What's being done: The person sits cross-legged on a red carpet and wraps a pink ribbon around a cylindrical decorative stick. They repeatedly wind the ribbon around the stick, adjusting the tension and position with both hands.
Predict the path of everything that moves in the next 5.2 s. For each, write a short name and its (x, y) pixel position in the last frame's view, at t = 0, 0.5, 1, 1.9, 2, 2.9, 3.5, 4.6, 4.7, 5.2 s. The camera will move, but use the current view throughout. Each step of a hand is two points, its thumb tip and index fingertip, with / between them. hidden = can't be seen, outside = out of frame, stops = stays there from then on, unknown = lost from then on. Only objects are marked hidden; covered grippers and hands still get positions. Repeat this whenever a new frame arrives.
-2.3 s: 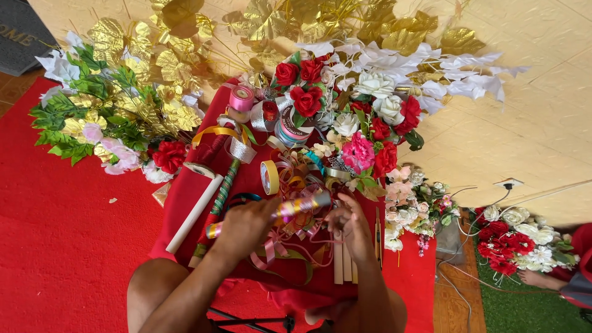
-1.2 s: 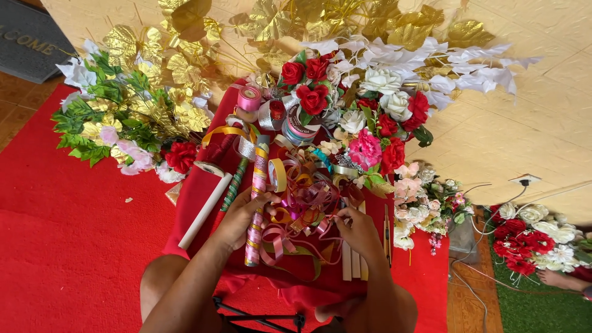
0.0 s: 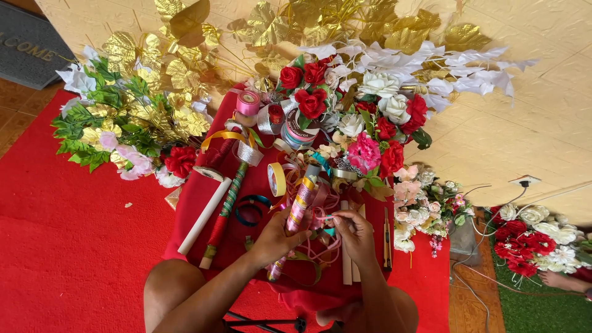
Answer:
pink and gold wrapped stick: (294, 222) (294, 222) (288, 217) (217, 203) (192, 194) (104, 191) (217, 186) (208, 180) (208, 180) (253, 203)
thin pink ribbon cord: (320, 226) (320, 222) (313, 234) (291, 215) (284, 210) (263, 224) (323, 232) (303, 209) (304, 210) (327, 201)
olive green ribbon strip: (307, 262) (307, 262) (307, 262) (307, 262) (307, 262) (307, 262) (307, 262) (282, 254) (284, 249) (291, 255)
curled pink satin ribbon: (277, 249) (277, 249) (277, 249) (277, 249) (277, 249) (277, 249) (277, 249) (311, 241) (313, 242) hidden
left hand: (312, 233)/(310, 217) (312, 236)/(309, 219) (307, 223)/(308, 209) (233, 224)/(238, 203) (209, 212)/(211, 191) (125, 177)/(117, 180) (240, 192)/(233, 184) (232, 184)/(227, 178) (232, 184)/(228, 179) (271, 226)/(273, 223)
right hand: (337, 219)/(333, 216) (338, 220)/(333, 217) (310, 257)/(305, 251) (355, 210)/(356, 204) (359, 210)/(359, 205) (389, 198)/(382, 196) (362, 200)/(361, 196) (308, 275)/(304, 276) (308, 267)/(311, 268) (294, 255)/(293, 237)

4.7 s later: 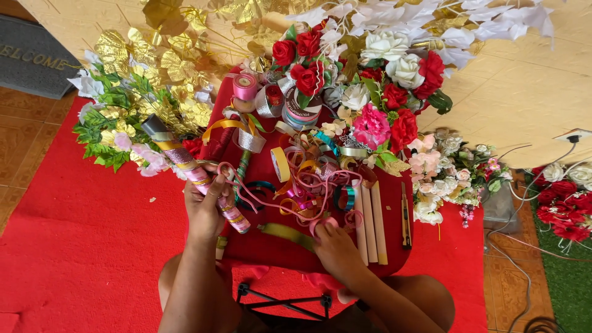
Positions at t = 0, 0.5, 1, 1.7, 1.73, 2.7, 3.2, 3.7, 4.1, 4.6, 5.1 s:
pink and gold wrapped stick: (197, 175) (246, 195) (261, 200) (262, 198) (265, 200) (303, 193) (299, 199) (302, 198) (305, 206) stops
thin pink ribbon cord: (287, 202) (301, 194) (293, 208) (322, 191) (325, 190) (334, 188) (329, 190) (331, 191) (328, 200) stops
olive green ribbon strip: (290, 235) (288, 245) (312, 269) stops
curled pink satin ribbon: (323, 225) hidden hidden (323, 240) stops
left hand: (222, 177)/(219, 172) (267, 217)/(269, 213) (282, 206)/(279, 199) (278, 190)/(277, 193) (281, 190)/(280, 193) (312, 192)/(314, 178) (312, 190)/(311, 182) (307, 188)/(311, 182) (316, 200)/(313, 189) (320, 204)/(316, 195) (322, 207)/(316, 194)
right hand: (320, 250)/(323, 251) (299, 241)/(296, 224) (289, 236)/(290, 235) (367, 201)/(361, 186) (369, 195)/(362, 183) (351, 183)/(345, 184) (344, 191)/(341, 187) (345, 193)/(341, 188) (336, 198)/(334, 193) stops

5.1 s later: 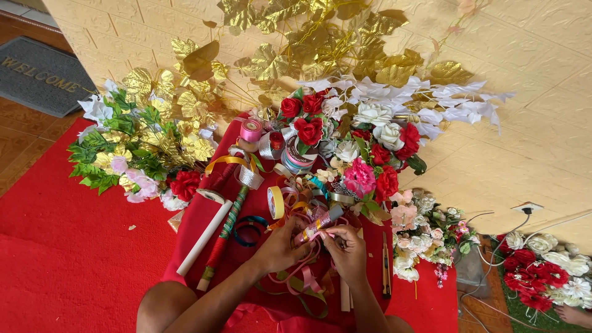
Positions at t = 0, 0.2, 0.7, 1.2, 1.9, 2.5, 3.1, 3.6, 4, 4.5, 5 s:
pink and gold wrapped stick: (298, 241) (298, 242) (297, 242) (297, 242) (298, 242) (298, 242) (292, 235) (280, 226) (280, 223) stops
thin pink ribbon cord: (316, 239) (316, 239) (316, 238) (315, 240) (315, 241) (316, 240) (313, 236) (308, 230) stops
left hand: (313, 244)/(308, 232) (313, 245)/(307, 235) (311, 245)/(306, 235) (311, 246)/(306, 236) (310, 246)/(308, 238) (308, 246)/(313, 233) (304, 238)/(307, 226) (293, 227)/(296, 214) (292, 226)/(293, 212) (290, 225)/(292, 211) (288, 231)/(293, 212)
right hand: (323, 236)/(324, 233) (324, 235)/(327, 232) (328, 234)/(329, 230) (334, 230)/(335, 224) (337, 228)/(337, 224) (337, 230)/(337, 224) (337, 231)/(344, 215) (296, 247)/(296, 234) (302, 246)/(301, 234) (306, 246)/(304, 238) (314, 241)/(311, 234)

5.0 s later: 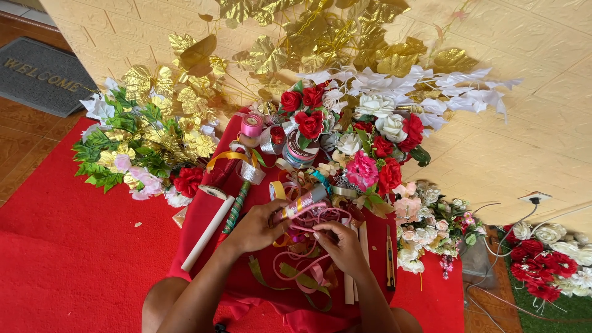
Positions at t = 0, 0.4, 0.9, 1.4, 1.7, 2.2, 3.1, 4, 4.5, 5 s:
pink and gold wrapped stick: (278, 216) (289, 251) (290, 264) (277, 244) (274, 241) (274, 235) (275, 222) (291, 242) (290, 242) (291, 252)
thin pink ribbon cord: (312, 221) (315, 224) (321, 232) (312, 231) (309, 237) (304, 239) (307, 231) (308, 236) (309, 234) (312, 228)
left hand: (290, 225)/(294, 206) (305, 262)/(309, 239) (306, 276)/(305, 261) (296, 249)/(295, 236) (295, 243)/(294, 228) (293, 238)/(292, 215) (289, 228)/(288, 214) (301, 237)/(309, 229) (301, 228)/(306, 234) (309, 241)/(309, 246)
right hand: (317, 235)/(313, 228) (310, 245)/(314, 230) (318, 235)/(324, 233) (315, 246)/(312, 242) (322, 241)/(319, 238) (311, 245)/(309, 240) (308, 248)/(303, 240) (316, 240)/(312, 233) (313, 239)/(310, 233) (338, 227)/(334, 216)

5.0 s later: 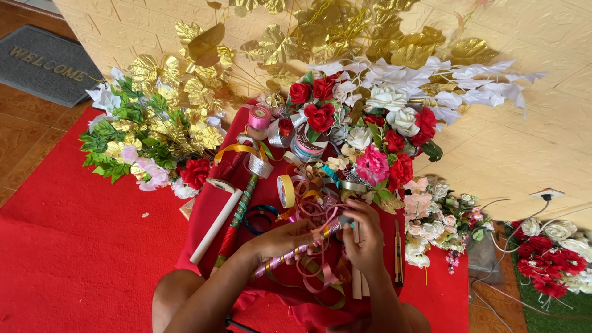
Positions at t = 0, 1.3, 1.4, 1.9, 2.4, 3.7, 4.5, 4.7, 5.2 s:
pink and gold wrapped stick: (300, 248) (300, 246) (300, 246) (296, 232) (298, 233) (287, 251) (288, 224) stops
thin pink ribbon cord: (321, 224) (323, 230) (323, 230) (317, 228) (316, 230) (314, 241) (314, 223) (314, 223) (309, 227)
left hand: (319, 237)/(319, 241) (320, 236)/(315, 242) (317, 236)/(316, 237) (310, 218)/(307, 206) (311, 224)/(315, 223) (308, 260)/(304, 251) (301, 231)/(300, 222) (302, 230)/(297, 221) (299, 227)/(293, 222)
right hand: (348, 223)/(344, 212) (335, 227)/(328, 224) (336, 227)/(328, 226) (321, 232)/(325, 217) (316, 233)/(312, 235) (310, 250)/(308, 250) (328, 231)/(329, 229) (326, 236)/(323, 233) (311, 249)/(303, 241)

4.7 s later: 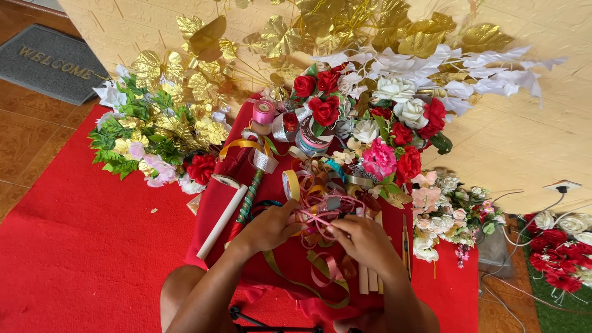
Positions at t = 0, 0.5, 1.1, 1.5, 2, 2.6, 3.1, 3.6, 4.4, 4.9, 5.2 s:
pink and gold wrapped stick: (292, 216) (293, 214) (301, 228) (307, 236) (305, 224) (310, 228) (305, 240) (286, 244) (297, 230) (309, 221) (323, 222)
thin pink ribbon cord: (319, 217) (314, 222) (319, 226) (321, 227) (322, 218) (326, 225) (325, 235) (324, 239) (329, 212) (335, 206) (349, 205)
left hand: (307, 224)/(302, 215) (304, 222)/(299, 216) (310, 224)/(318, 220) (316, 233)/(323, 228) (317, 226)/(317, 219) (321, 228)/(319, 224) (319, 241)/(317, 234) (305, 239)/(305, 232) (313, 209)/(316, 214) (327, 204)/(331, 205) (339, 206)/(342, 215)
right hand: (331, 231)/(329, 227) (317, 244)/(309, 236) (320, 240)/(311, 236) (322, 231)/(322, 247) (334, 223)/(353, 188) (348, 218)/(348, 210) (351, 226)/(354, 218) (319, 247)/(336, 217) (322, 213)/(317, 214) (332, 206)/(324, 194) (346, 210)/(336, 203)

